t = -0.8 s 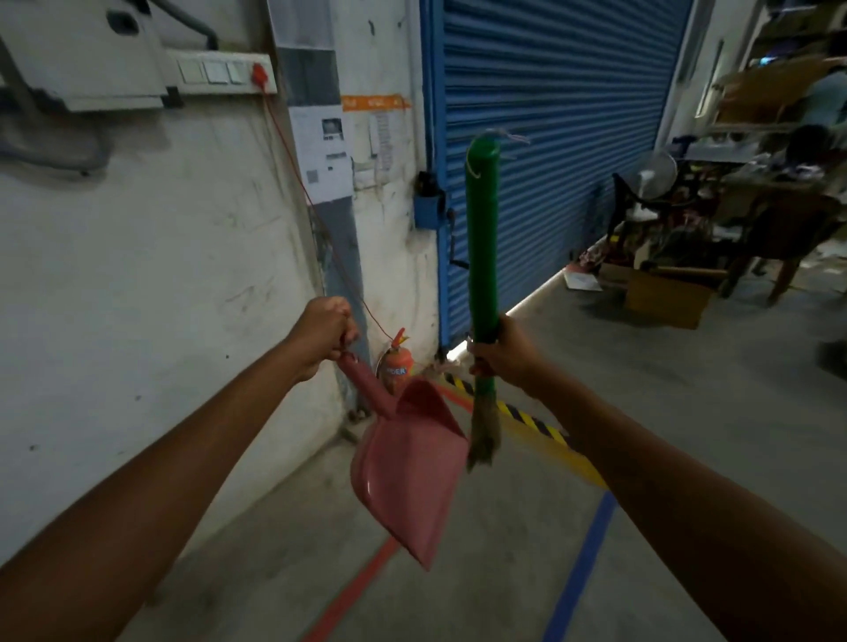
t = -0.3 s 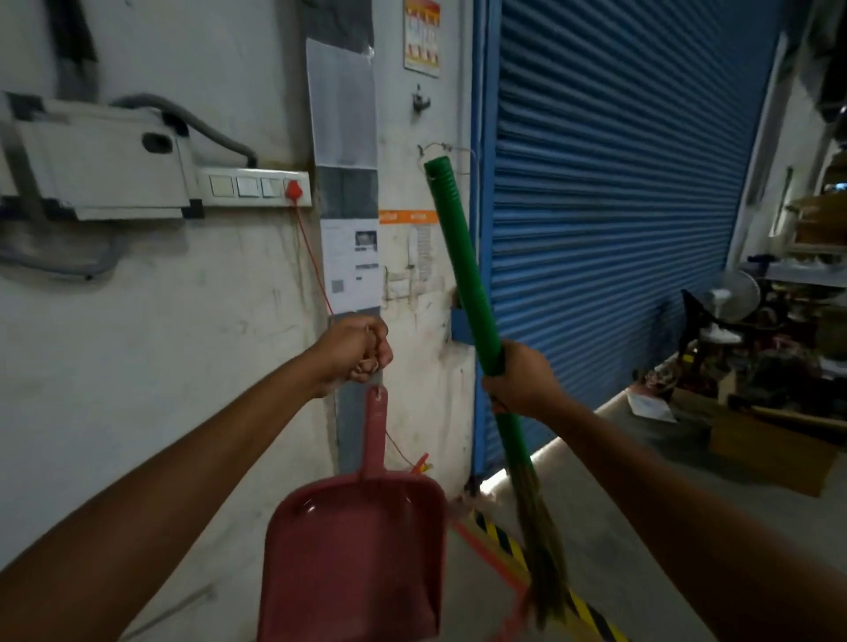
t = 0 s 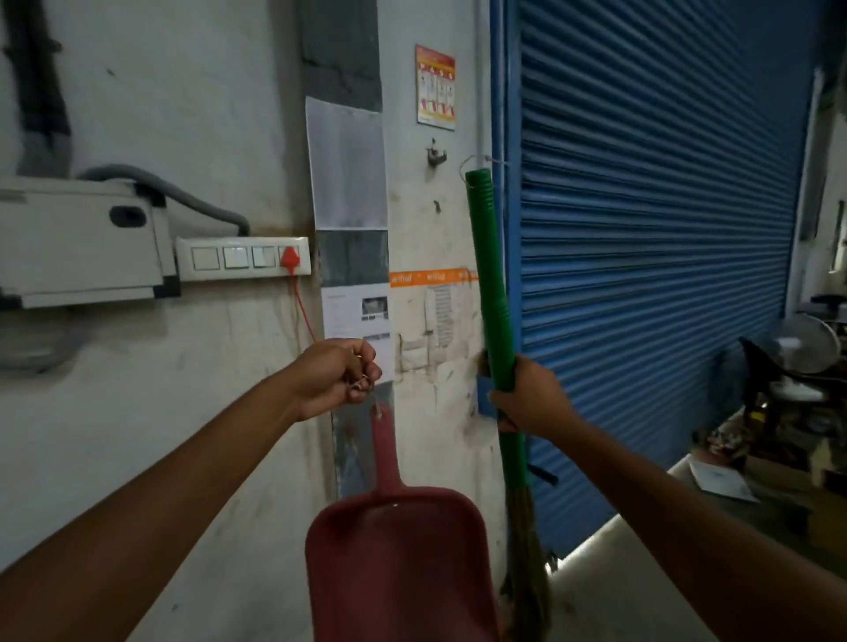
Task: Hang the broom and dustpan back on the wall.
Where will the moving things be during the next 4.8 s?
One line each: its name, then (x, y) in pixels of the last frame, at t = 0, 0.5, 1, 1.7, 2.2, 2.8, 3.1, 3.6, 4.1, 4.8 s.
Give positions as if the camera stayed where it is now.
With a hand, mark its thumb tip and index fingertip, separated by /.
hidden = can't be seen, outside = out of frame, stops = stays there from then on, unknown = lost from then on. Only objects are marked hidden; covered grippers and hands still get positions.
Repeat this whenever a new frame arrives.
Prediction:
green-handled broom: (508, 404) (510, 292) (482, 254) (464, 247) (459, 245) (471, 236) (477, 235) (459, 234) (454, 241) (463, 235)
red plastic dustpan: (400, 563) (418, 357) (449, 294) (410, 274) (445, 265) (410, 260) (423, 257) (430, 260) (412, 259) (414, 257)
left hand: (347, 385)/(363, 366) (411, 245)/(425, 241) (421, 202)/(431, 205) (417, 183)/(423, 188) (433, 168)/(438, 173) (439, 152)/(441, 142) (446, 151)/(449, 144) (438, 159)/(439, 165) (424, 163)/(429, 170) (419, 168)/(422, 176)
right hand: (493, 398)/(498, 376) (493, 257)/(500, 267) (469, 217)/(475, 198) (449, 187)/(445, 193) (452, 180)/(447, 184) (456, 181)/(453, 186) (458, 182)/(455, 187) (454, 165)/(448, 178) (459, 176)/(455, 189) (459, 178)/(454, 190)

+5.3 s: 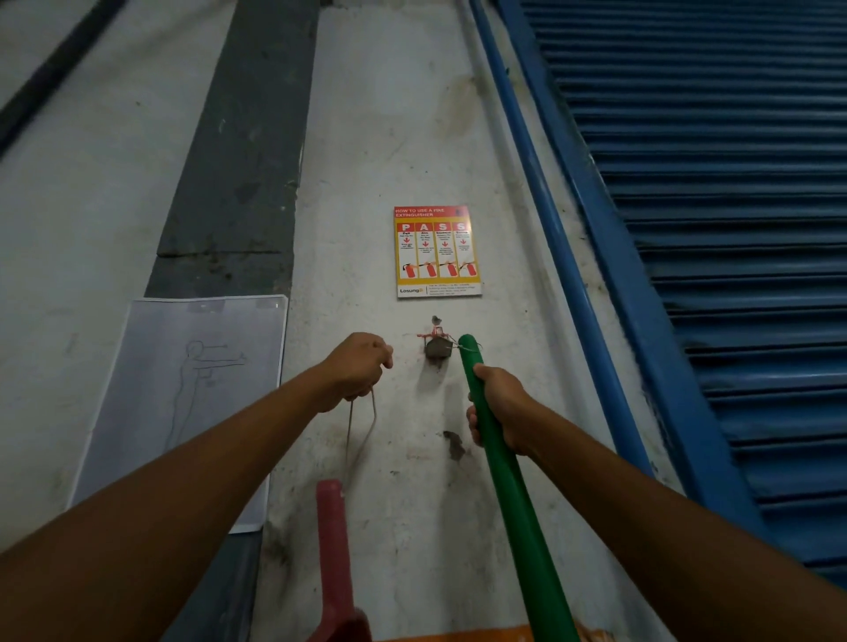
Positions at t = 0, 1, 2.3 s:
green-handled broom: (524, 529) (576, 555) (459, 404)
red plastic dustpan: (340, 619) outside (509, 548)
left hand: (379, 357)/(386, 370) (375, 355)/(379, 372) (390, 322)/(391, 326)
right hand: (475, 371)/(467, 397) (471, 389)/(488, 406) (458, 329)/(448, 332)

